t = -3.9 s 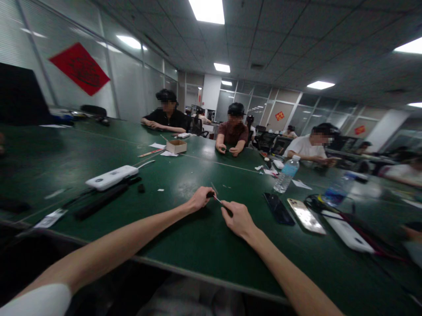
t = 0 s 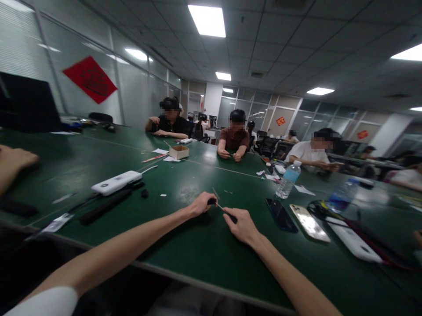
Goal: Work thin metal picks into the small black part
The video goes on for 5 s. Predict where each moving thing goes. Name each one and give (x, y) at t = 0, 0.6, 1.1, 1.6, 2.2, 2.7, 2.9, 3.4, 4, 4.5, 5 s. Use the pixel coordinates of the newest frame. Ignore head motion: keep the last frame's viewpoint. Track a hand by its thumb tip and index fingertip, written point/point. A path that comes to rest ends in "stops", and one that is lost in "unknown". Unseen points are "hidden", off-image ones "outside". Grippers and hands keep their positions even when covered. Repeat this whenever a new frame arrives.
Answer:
black-handled thin metal pick: (227, 212) (230, 212) (231, 210) (234, 205) (244, 198) (233, 193) (231, 193) (234, 199) (228, 203) stops
small black plastic device body: (212, 201) (211, 202) (214, 199) (213, 196) (213, 194) (211, 194) (210, 195) (213, 198) (220, 202) stops
right hand: (227, 216)/(221, 210) (230, 216)/(224, 211) (232, 213)/(226, 209) (235, 207)/(231, 206) (243, 202)/(244, 199) (227, 195)/(233, 195) (228, 196)/(231, 197) (229, 200)/(230, 204) (226, 203)/(225, 206) stops

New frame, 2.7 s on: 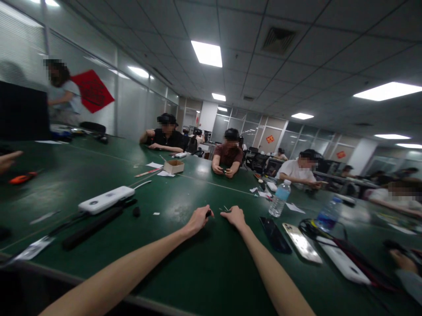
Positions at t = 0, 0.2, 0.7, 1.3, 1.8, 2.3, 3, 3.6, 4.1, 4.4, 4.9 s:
black-handled thin metal pick: (229, 212) (227, 212) (231, 219) (224, 223) (224, 225) (226, 222) (225, 222) (224, 222) (225, 221) stops
small black plastic device body: (208, 213) (208, 214) (211, 218) (218, 222) (218, 223) (218, 223) (218, 223) (217, 227) stops
left hand: (210, 205)/(214, 216) (209, 205)/(213, 217) (214, 211)/(216, 221) (225, 222)/(223, 221) (225, 224)/(222, 221) (225, 225)/(222, 223) (225, 224)/(222, 222) (226, 231)/(223, 223) (223, 230)/(223, 225) (222, 229)/(222, 226) (221, 229)/(221, 228)
right hand: (223, 214)/(229, 214) (224, 215)/(227, 216) (226, 220)/(226, 224) (223, 224)/(222, 227) (222, 227)/(220, 226) (222, 225)/(221, 225) (223, 224)/(220, 224) (223, 224)/(221, 226) stops

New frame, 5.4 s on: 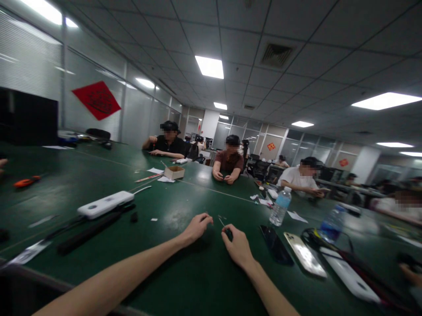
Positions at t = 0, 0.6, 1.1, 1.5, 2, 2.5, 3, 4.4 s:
black-handled thin metal pick: (226, 229) (224, 231) (223, 231) (221, 233) (220, 234) (220, 233) (220, 234) (221, 238)
small black plastic device body: (210, 228) (207, 221) (207, 222) (204, 221) (205, 222) (205, 221) (206, 223) hidden
right hand: (226, 232)/(224, 231) (225, 234)/(223, 232) (224, 234)/(222, 232) (222, 234)/(218, 233) (221, 235)/(218, 231) (221, 234)/(217, 231) (221, 233)/(216, 231) (219, 241)/(218, 236)

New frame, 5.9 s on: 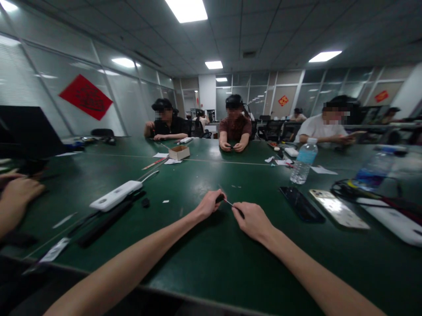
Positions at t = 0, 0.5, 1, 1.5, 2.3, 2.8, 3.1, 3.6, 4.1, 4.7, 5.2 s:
black-handled thin metal pick: (235, 207) (237, 212) (237, 208) (234, 205) (235, 212) (237, 213) (235, 212) (253, 193) (237, 205) (235, 201) (229, 205)
small black plastic cap: hidden hidden hidden hidden hidden hidden hidden (233, 211) (234, 208) (227, 200) hidden
left hand: (220, 189)/(226, 201) (220, 194)/(224, 208) (216, 185)/(225, 198) (217, 186)/(227, 197) (220, 198)/(226, 206) (219, 195)/(225, 208) (216, 189)/(223, 201) (213, 185)/(222, 195) (215, 186)/(222, 197) (216, 186)/(224, 200) (219, 187)/(221, 206)
right hand: (235, 210)/(233, 210) (236, 214)/(232, 213) (237, 211)/(234, 210) (235, 208)/(233, 206) (234, 214)/(231, 213) (236, 215)/(231, 214) (235, 214)/(230, 213) (251, 195)/(250, 197) (238, 211)/(235, 207) (235, 204)/(229, 198) (231, 208)/(225, 203)

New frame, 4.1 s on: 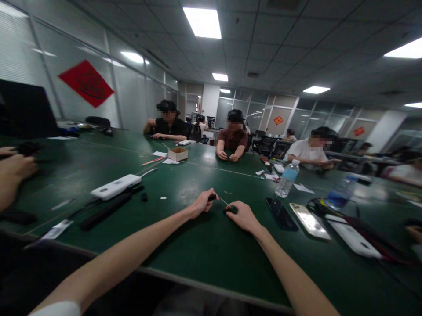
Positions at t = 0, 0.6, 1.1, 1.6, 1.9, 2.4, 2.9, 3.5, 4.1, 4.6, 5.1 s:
small black plastic device body: (212, 197) (215, 201) (216, 204) (217, 204) (217, 206) (216, 207) (216, 209) (215, 202) (211, 199) stops
small black plastic cap: (227, 209) (223, 201) hidden hidden hidden hidden hidden hidden hidden hidden hidden
left hand: (213, 189)/(218, 199) (214, 189)/(220, 201) (217, 190)/(217, 206) (220, 194)/(216, 207) (222, 202)/(219, 207) (222, 203)/(218, 209) (223, 207)/(218, 209) (217, 191)/(220, 204) (212, 187)/(220, 198) (212, 187)/(219, 198) (212, 191)/(218, 198)
right hand: (230, 212)/(227, 209) (229, 205)/(225, 199) (225, 208)/(221, 203) (226, 207)/(222, 203) (228, 206)/(225, 202) (225, 208)/(225, 203) (225, 209)/(224, 204) (229, 204)/(227, 202) (230, 208)/(227, 208) (227, 210)/(224, 208) (224, 209)/(220, 208)

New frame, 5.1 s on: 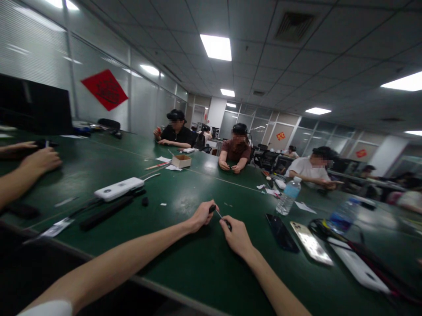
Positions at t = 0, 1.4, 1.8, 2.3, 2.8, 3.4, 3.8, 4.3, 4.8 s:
black-handled thin metal pick: (224, 220) (228, 227) (235, 219) (232, 219) (234, 213) (224, 221) stops
small black plastic device body: (212, 209) (210, 216) (209, 207) (211, 208) (215, 211) (215, 219) stops
small black plastic cap: hidden hidden (215, 223) (231, 223) (229, 216) hidden hidden hidden hidden
left hand: (214, 202)/(218, 210) (216, 212)/(219, 220) (213, 204)/(216, 208) (214, 205)/(217, 208) (219, 207)/(220, 212) (222, 207)/(217, 220) stops
right hand: (224, 221)/(220, 221) (228, 227)/(223, 228) (233, 219)/(230, 222) (227, 225)/(230, 219) (231, 220)/(230, 213) (224, 224)/(220, 219) stops

